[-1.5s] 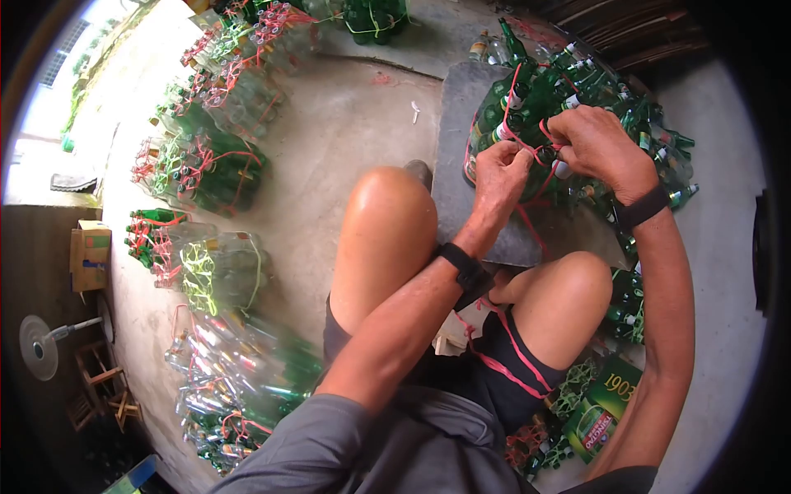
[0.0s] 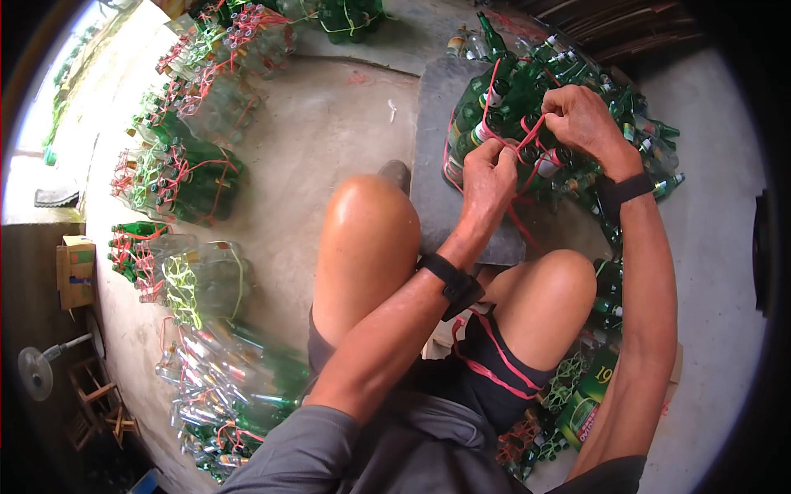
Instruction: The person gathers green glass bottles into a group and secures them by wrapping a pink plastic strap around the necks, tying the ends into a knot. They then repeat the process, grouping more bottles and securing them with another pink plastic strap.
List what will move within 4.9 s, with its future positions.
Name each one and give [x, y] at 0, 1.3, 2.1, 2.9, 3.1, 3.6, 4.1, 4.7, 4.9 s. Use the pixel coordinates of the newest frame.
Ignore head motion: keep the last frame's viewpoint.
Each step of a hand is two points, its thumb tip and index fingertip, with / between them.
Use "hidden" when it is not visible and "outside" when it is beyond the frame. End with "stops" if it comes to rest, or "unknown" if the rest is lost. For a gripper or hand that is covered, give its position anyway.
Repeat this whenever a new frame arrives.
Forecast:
bundle of green glass bottles: [504, 130] [507, 134] [516, 138] [518, 146] stops
pink plastic strap: [519, 144] [518, 138] [504, 145] [511, 138] [515, 136] [501, 140] stops
left hand: [511, 148]/[518, 147] [514, 143]/[514, 156] [494, 148]/[494, 149] [493, 133]/[491, 130] [501, 115]/[497, 115] [500, 109]/[500, 102] [491, 108]/[485, 106] [485, 105]/[474, 121] [484, 106]/[479, 127]
right hand: [554, 116]/[555, 111] [530, 106]/[541, 108] [513, 147]/[531, 108] [517, 145]/[532, 106] [520, 142]/[532, 113] [521, 142]/[533, 120] [523, 145]/[532, 118] [519, 165]/[540, 153] [513, 161]/[533, 150]

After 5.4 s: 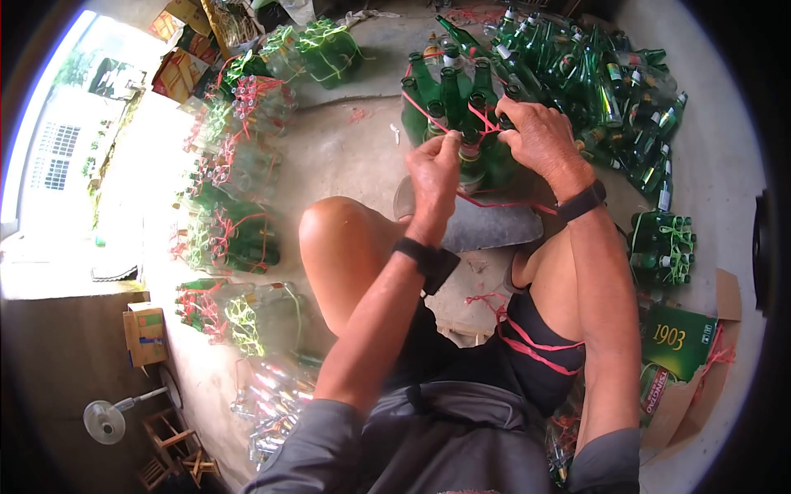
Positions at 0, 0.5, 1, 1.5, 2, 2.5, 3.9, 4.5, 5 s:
bundle of green glass bottles: [462, 130] [449, 130] [444, 126] [437, 130] stops
pink plastic strap: [457, 135] [470, 144] [470, 148] [465, 148] [458, 145] [463, 145] [479, 140] stops
left hand: [455, 132]/[463, 144] [478, 147]/[486, 152] [472, 156]/[475, 154] [468, 154]/[470, 159] [464, 148]/[470, 163] [467, 150]/[475, 163] [477, 146]/[484, 143] [478, 147]/[485, 141] [471, 148]/[477, 141]
right hand: [507, 133]/[506, 114] [517, 125]/[506, 105] [518, 117]/[502, 100] [482, 137]/[471, 138] [479, 147]/[475, 147] [475, 136]/[478, 135] [486, 90]/[493, 83] [469, 91]/[474, 92] [474, 97]/[480, 99]

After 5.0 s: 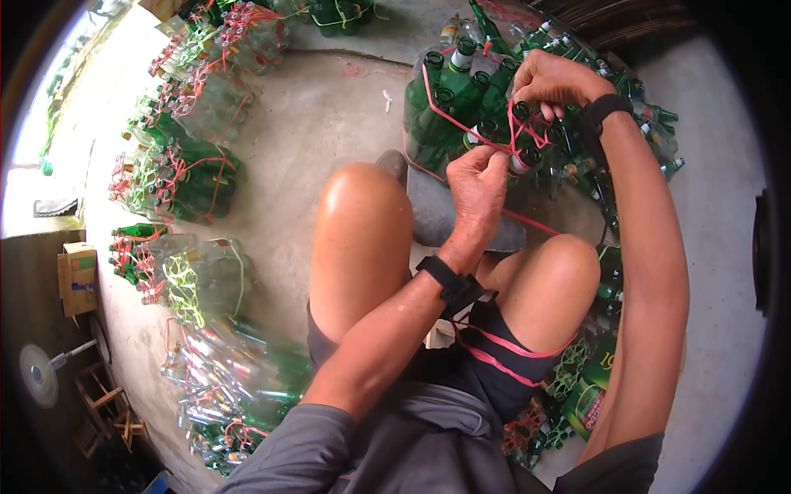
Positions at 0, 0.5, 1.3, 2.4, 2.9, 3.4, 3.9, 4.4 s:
bundle of green glass bottles: [470, 117] [471, 116] [483, 122] [483, 130] [486, 134] [498, 137] [498, 142] [489, 134]
pink plastic strap: [510, 147] [509, 149] [505, 150] [489, 146] [505, 140] [494, 143] [488, 152] [495, 134]
left hand: [504, 154]/[511, 148] [503, 156]/[509, 151] [500, 156]/[508, 153] [474, 155]/[476, 153] [492, 144]/[486, 148] [488, 105]/[487, 101] [468, 107]/[465, 106] [462, 123]/[458, 122]
right hand: [521, 102]/[525, 106] [525, 103]/[527, 103] [520, 102]/[521, 101] [509, 146]/[523, 103] [507, 147]/[521, 105] [507, 142]/[519, 103] [509, 151]/[520, 105] [510, 148]/[520, 100]

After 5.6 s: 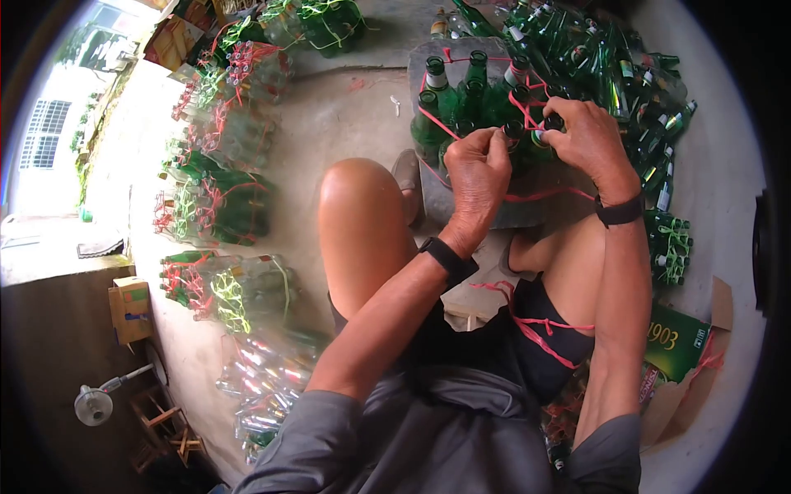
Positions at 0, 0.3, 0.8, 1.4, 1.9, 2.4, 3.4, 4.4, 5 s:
bundle of green glass bottles: [480, 114] [482, 115] [477, 117] [472, 122] [470, 118] [464, 116] stops
pink plastic strap: [499, 128] [502, 131] [490, 141] [491, 140] [486, 140] [481, 139] [477, 136] [495, 131] [497, 130]
left hand: [499, 130]/[499, 132] [497, 135]/[501, 133] [493, 152]/[494, 143] [495, 152]/[499, 147] [491, 149]/[493, 157] [486, 149]/[491, 163] [481, 150]/[494, 159] [500, 143]/[509, 148] [499, 137]/[509, 141]
right hand: [550, 135]/[553, 114] [550, 136]/[554, 115] [548, 141]/[552, 119] [550, 138]/[552, 113] [505, 123]/[489, 118] [505, 138]/[497, 141] [498, 128]/[500, 125] [516, 90]/[518, 85] [523, 75]/[521, 68]

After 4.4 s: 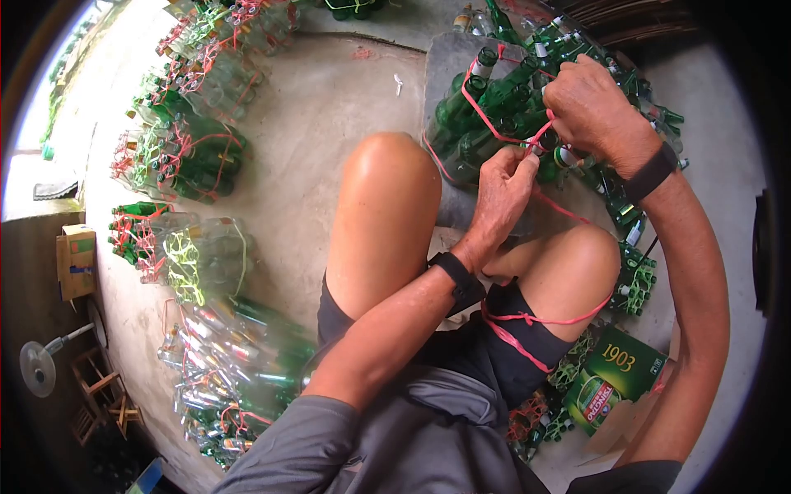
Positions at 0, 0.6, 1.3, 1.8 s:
right hand: [563, 112]/[567, 108] [576, 101]/[577, 94] [542, 85]/[549, 81] [526, 76]/[524, 71]

